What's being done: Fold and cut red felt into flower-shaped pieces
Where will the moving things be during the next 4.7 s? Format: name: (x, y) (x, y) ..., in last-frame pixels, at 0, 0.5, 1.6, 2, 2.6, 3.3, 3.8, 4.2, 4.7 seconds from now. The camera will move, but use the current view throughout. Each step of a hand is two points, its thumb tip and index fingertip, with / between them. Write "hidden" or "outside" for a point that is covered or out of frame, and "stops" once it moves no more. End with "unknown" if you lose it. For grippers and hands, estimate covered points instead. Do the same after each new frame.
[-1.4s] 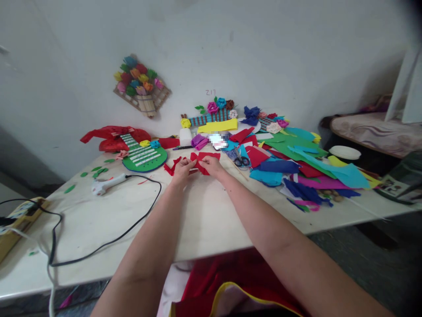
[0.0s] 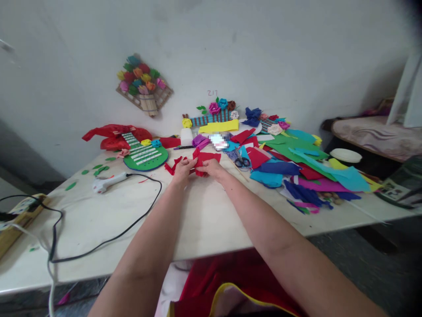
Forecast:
right hand: (194, 169)/(198, 170) (194, 165)/(197, 168) (205, 156)/(207, 160) (207, 152)/(208, 160) (208, 155)/(207, 158) (207, 158)/(206, 158) (206, 160)/(207, 161) (205, 160)/(208, 161) (209, 152)/(212, 149)

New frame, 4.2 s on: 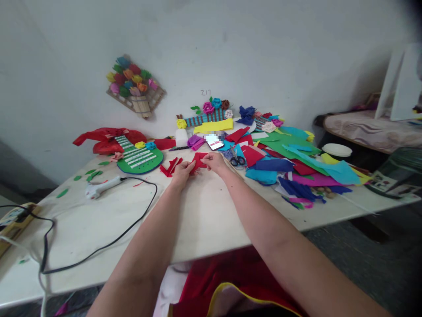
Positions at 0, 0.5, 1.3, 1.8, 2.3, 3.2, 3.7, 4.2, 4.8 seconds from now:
right hand: (201, 160)/(204, 162) (205, 152)/(207, 149) (199, 157)/(200, 163) (193, 163)/(197, 167) (189, 166)/(194, 170) (184, 170)/(191, 175) (197, 160)/(200, 163) (198, 164)/(202, 165) (200, 163)/(201, 163)

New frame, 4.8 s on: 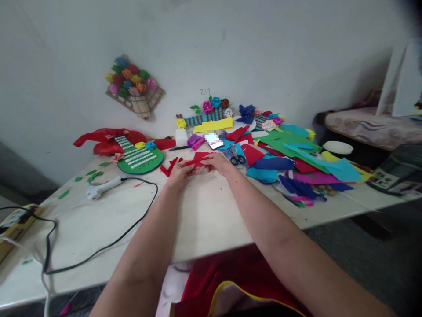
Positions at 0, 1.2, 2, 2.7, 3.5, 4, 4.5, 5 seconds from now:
left hand: (195, 166)/(195, 164) (190, 166)/(193, 162) (189, 163)/(193, 162) (190, 167)/(194, 161) (182, 156)/(186, 158) (199, 165)/(192, 173) stops

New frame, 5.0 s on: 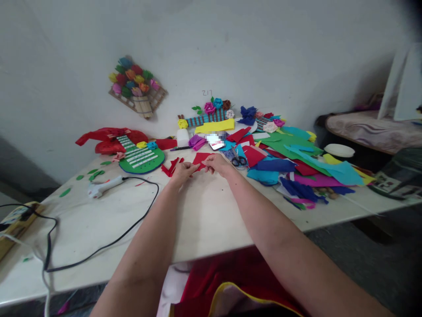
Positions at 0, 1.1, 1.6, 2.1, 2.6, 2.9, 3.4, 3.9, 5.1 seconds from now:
red felt piece: (200, 166) (201, 164) (202, 165) (202, 166) (204, 166) (205, 166) (204, 167) (204, 167) (210, 163)
right hand: (201, 163)/(205, 165) (202, 159)/(203, 161) (203, 156)/(209, 161) (198, 161)/(204, 165) (201, 159)/(207, 163) (201, 159)/(204, 162) (198, 160)/(205, 165) (198, 160)/(205, 164) (207, 155)/(211, 159)

